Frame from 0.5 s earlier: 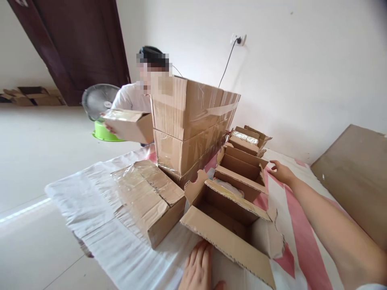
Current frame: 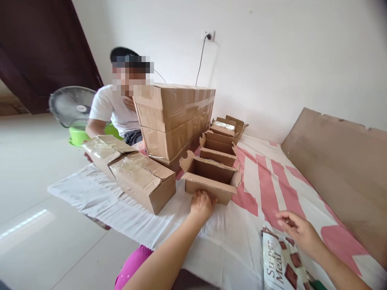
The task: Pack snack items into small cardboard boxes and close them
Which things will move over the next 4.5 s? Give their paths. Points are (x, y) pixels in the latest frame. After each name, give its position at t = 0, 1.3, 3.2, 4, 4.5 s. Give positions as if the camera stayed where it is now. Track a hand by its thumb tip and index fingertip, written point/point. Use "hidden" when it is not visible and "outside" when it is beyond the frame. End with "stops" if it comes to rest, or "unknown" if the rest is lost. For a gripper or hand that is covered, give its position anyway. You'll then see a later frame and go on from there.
white Super Meal snack packet: (283, 262) (283, 262) (294, 279) outside (305, 215)
left hand: (214, 198)/(205, 196) outside outside/(276, 262) outside (274, 213)/(267, 191)
right hand: (278, 219)/(276, 217) outside outside outside (313, 233)/(313, 220)

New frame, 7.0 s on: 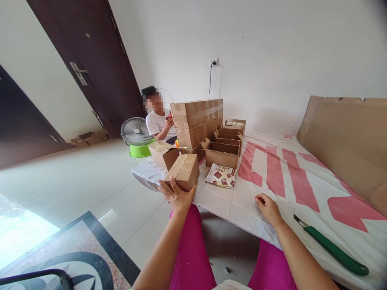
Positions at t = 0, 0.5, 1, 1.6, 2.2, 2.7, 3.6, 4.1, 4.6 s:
small taped cardboard box: (182, 173) (239, 178) (312, 173) (326, 171) stops
small taped cardboard box: (163, 154) (163, 154) (163, 154) (167, 154) (169, 177) (190, 180) (269, 212) stops
green utility knife: (333, 246) (333, 246) (333, 246) (333, 246) (333, 246) (333, 246) (284, 188) (271, 195) (292, 212)
left hand: (194, 185)/(171, 176) (230, 194)/(211, 170) (291, 210)/(293, 183) (170, 152)/(171, 150) (154, 187)/(153, 184) (179, 197)/(168, 176) (237, 207)/(241, 196) stops

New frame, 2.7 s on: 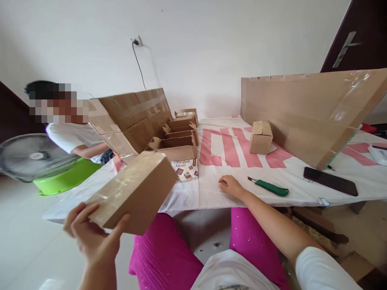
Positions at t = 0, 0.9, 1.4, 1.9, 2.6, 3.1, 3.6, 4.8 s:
small taped cardboard box: (134, 193) (223, 187) (223, 188) (224, 188) (224, 192) (223, 187) (223, 188) (199, 183)
green utility knife: (270, 187) (230, 163) (223, 172) (239, 178) (264, 187) stops
yellow snack box: hidden hidden hidden (223, 175) (224, 181) (227, 182) (227, 183) (195, 179)
left hand: (127, 219)/(95, 203) (200, 195)/(201, 184) (200, 196)/(200, 184) (201, 195)/(199, 185) (202, 199)/(202, 198) (197, 201)/(201, 196) (199, 209)/(203, 194) (180, 201)/(175, 197)
right hand: (222, 185)/(220, 183) (239, 164)/(229, 157) (226, 174)/(218, 178) unknown

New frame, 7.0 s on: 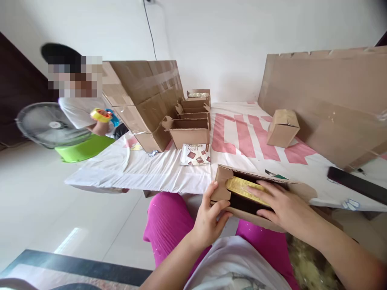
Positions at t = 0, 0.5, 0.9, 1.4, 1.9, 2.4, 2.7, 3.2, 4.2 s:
small taped cardboard box: (254, 197) (233, 176) (203, 160) (192, 156) (184, 154) (182, 149) stops
yellow snack box: (248, 191) (259, 177) (257, 175) (221, 201) (189, 188) (223, 171) (236, 170) (240, 146) (240, 144)
left hand: (227, 211)/(229, 205) (205, 191)/(207, 188) (173, 167)/(165, 155) unknown
right hand: (259, 205)/(247, 189) (291, 187)/(295, 166) (283, 178)/(280, 171) (241, 190)/(242, 172) (200, 176)/(205, 169) (235, 166)/(238, 158) (244, 173)/(254, 158) (246, 152)/(250, 145) (260, 145)/(254, 149)

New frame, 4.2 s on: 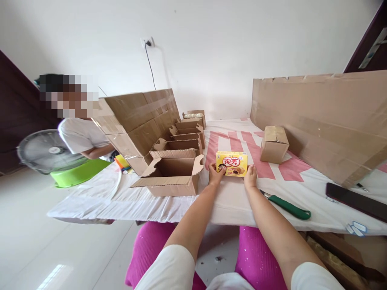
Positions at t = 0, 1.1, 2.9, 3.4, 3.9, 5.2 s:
yellow snack box: (232, 164) (158, 201) (160, 195) stops
left hand: (225, 168)/(216, 162) (167, 211)/(151, 206) unknown
right hand: (252, 164)/(247, 168) (245, 164)/(241, 170) (242, 165)/(242, 172) stops

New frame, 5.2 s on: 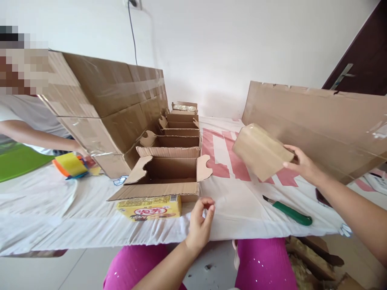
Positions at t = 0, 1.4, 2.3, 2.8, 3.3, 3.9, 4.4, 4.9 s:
green utility knife: (290, 212) (265, 191) hidden hidden hidden hidden hidden (309, 221)
small white sticker: hidden hidden hidden hidden hidden hidden (211, 210) (240, 275)
left hand: (212, 208)/(212, 205) (222, 232)/(216, 212) (221, 229)/(216, 213) (221, 228)/(216, 210) (222, 229)/(212, 208) (202, 206)/(205, 197) (210, 214)/(209, 205) (232, 278)/(238, 285)

